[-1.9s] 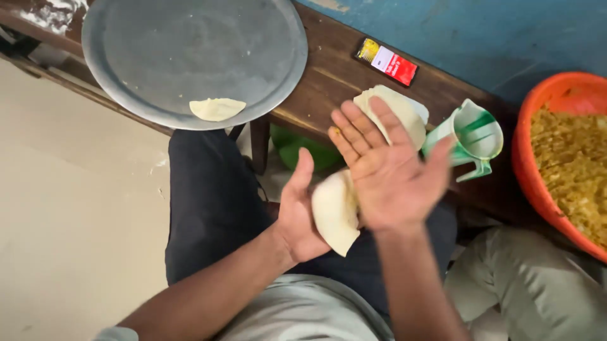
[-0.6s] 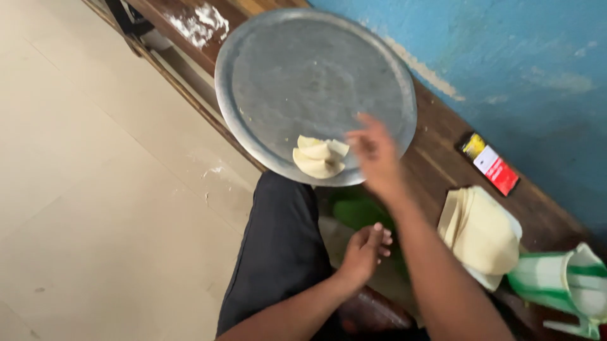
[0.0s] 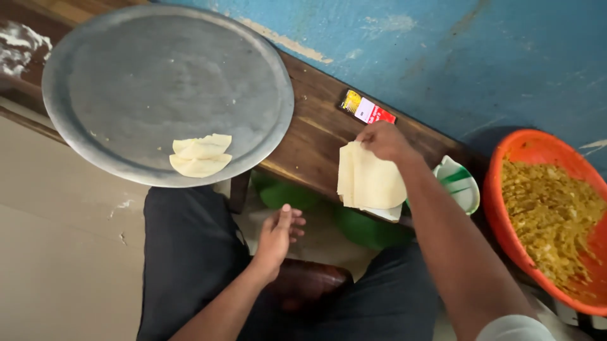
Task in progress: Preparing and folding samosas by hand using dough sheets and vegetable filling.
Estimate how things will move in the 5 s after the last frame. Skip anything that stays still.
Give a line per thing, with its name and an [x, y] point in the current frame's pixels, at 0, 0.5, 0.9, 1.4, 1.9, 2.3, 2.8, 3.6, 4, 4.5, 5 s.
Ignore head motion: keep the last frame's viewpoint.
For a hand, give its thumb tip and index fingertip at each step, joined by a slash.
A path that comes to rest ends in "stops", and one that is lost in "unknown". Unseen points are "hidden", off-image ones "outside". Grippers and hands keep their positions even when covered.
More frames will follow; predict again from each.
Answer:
samosa dough sheet: [377, 177] [376, 178] [374, 234] [364, 271] [383, 271] [379, 288] [382, 275] [401, 284] [379, 262] [378, 300] [386, 297]
left hand: [285, 207]/[299, 216] [288, 214]/[300, 223] [334, 215]/[381, 224] [319, 219]/[380, 224] [325, 211]/[402, 236] [335, 215]/[413, 249] [363, 225]/[379, 204] [393, 274]/[402, 262] [393, 293]/[397, 265] [393, 315]/[397, 271] [396, 324]/[402, 280]
right hand: [363, 145]/[362, 139] [370, 145]/[371, 142] [394, 239]/[388, 224] [465, 207]/[456, 208] [341, 339]/[362, 265] [451, 282]/[405, 274] [384, 278]/[374, 274] [418, 267]/[408, 272] [532, 249]/[535, 241] [518, 203]/[522, 206] [546, 232]/[546, 247]

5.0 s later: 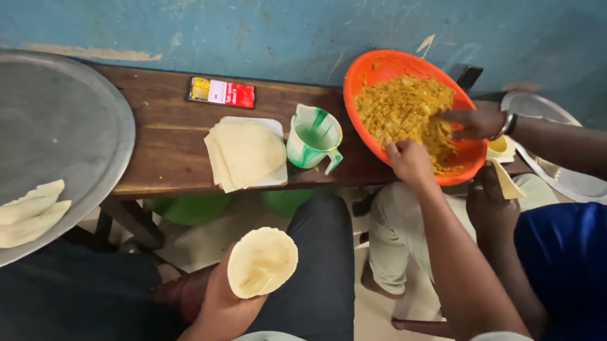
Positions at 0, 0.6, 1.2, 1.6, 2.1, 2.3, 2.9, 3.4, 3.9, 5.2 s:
samosa dough sheet: [262, 262] [269, 238] [222, 224] [232, 234] [229, 234] [229, 235] [213, 240] [215, 244] [193, 235] [193, 241]
lump of yellow vegetable filling: hidden [344, 164] [207, 246] [218, 255] [232, 245] [234, 245] [213, 250] [208, 254] [198, 243] [198, 244]
left hand: [272, 282]/[262, 241] [281, 259]/[271, 217] [232, 243]/[219, 219] [242, 251]/[232, 228] [244, 255]/[235, 230] [245, 256]/[238, 235] [231, 255]/[215, 226] [225, 261]/[211, 222] [217, 246]/[205, 226] [219, 255]/[203, 214]
right hand: [389, 141]/[397, 153] [370, 168]/[353, 146] [235, 267]/[208, 250] [226, 273]/[203, 256] [377, 154]/[381, 133] [385, 162]/[384, 140] [250, 256]/[250, 234] [229, 289]/[212, 249] [292, 207]/[294, 194] [170, 337]/[168, 276]

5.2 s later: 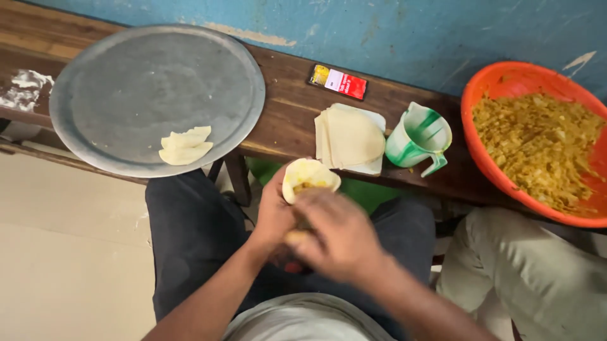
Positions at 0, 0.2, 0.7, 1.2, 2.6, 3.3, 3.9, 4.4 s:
samosa dough sheet: [310, 180] [313, 186] [316, 191] [321, 200] [317, 200] [321, 188] [338, 253] [318, 240]
lump of yellow vegetable filling: [307, 188] [309, 191] [315, 200] hidden hidden hidden hidden hidden
left hand: [322, 201]/[316, 165] [316, 193]/[311, 161] [326, 211]/[324, 187] [342, 224]/[339, 152] [331, 220]/[344, 185] [308, 188]/[341, 164] [310, 205]/[364, 198] [266, 186]/[340, 183]
right hand: [284, 243]/[293, 197] [300, 225]/[308, 199] [298, 231]/[304, 216] [350, 194]/[336, 183] [338, 200]/[345, 181] [337, 190]/[339, 174] [316, 280]/[374, 186] [334, 228]/[323, 134]

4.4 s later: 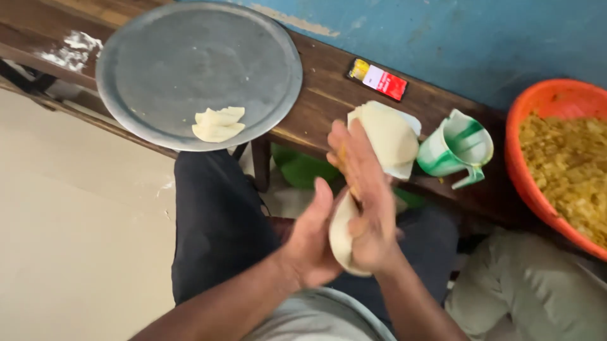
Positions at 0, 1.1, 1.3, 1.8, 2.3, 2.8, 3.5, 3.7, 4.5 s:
samosa dough sheet: [344, 234] [309, 134] [231, 77] [207, 97] stops
samosa dough sheet: [391, 134] [391, 134] [391, 134] [391, 134] [370, 130] [366, 140] [337, 185] [326, 189] [349, 199]
left hand: [299, 172]/[373, 178] [270, 152]/[281, 146] [276, 155]/[293, 158] [285, 155]/[296, 159] [276, 155]/[288, 163] [316, 155]/[342, 162] [289, 144]/[353, 155] [289, 139]/[359, 153] [336, 158]/[364, 169]
right hand: [380, 221]/[369, 124] [308, 117]/[301, 105] [215, 74]/[217, 39] [335, 69]/[340, 54] [348, 97]/[349, 90] [356, 154]/[358, 144] [358, 191]/[367, 159] [304, 227]/[325, 168] [390, 186]/[366, 185]

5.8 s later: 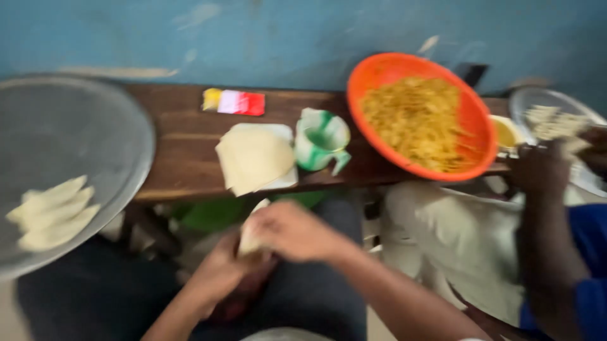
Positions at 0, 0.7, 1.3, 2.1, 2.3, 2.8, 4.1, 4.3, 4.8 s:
samosa dough sheet: [253, 230] [272, 264] [270, 253] [237, 222] [218, 217] [195, 220] [248, 235] [243, 225] [258, 233]
lump of yellow vegetable filling: hidden hidden [414, 149] [280, 189] [291, 181] [318, 167] [253, 228] [245, 235] [255, 243]
left hand: [262, 250]/[262, 236] [281, 282]/[272, 240] [278, 278]/[269, 231] [263, 251]/[246, 199] [248, 244]/[226, 197] [234, 244]/[209, 187] [259, 238]/[262, 217] [265, 245]/[261, 222] [269, 250]/[262, 224]
right hand: [254, 235]/[254, 236] [392, 138]/[398, 138] [403, 135]/[402, 140] [310, 187]/[288, 163] [320, 185]/[300, 158] [343, 169]/[322, 145] [330, 168]/[321, 150] [394, 142]/[395, 123] [403, 139]/[398, 134]

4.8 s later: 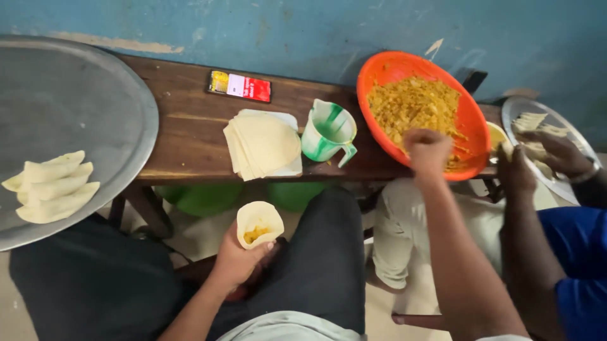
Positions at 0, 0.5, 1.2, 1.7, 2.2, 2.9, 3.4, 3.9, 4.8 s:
samosa dough sheet: [259, 224] [247, 214] [221, 207] [242, 201] [241, 216] [238, 223] [238, 220] [220, 218] [247, 271]
lump of yellow vegetable filling: [256, 234] [244, 226] [230, 218] [239, 214] [242, 225] hidden hidden hidden hidden
left hand: [270, 242]/[264, 216] [263, 235]/[253, 206] [241, 224]/[238, 197] [264, 234]/[252, 187] [271, 250]/[256, 168] [261, 237]/[260, 190] [265, 226]/[272, 207] [227, 232]/[242, 184] [202, 222]/[273, 196]
right hand: [407, 140]/[402, 135] [328, 133]/[334, 129] [208, 300]/[211, 248] [228, 258]/[231, 242] [272, 200]/[259, 195] [249, 214]/[250, 208] [228, 228]/[230, 198] [267, 206]/[271, 198] [234, 293]/[278, 189]

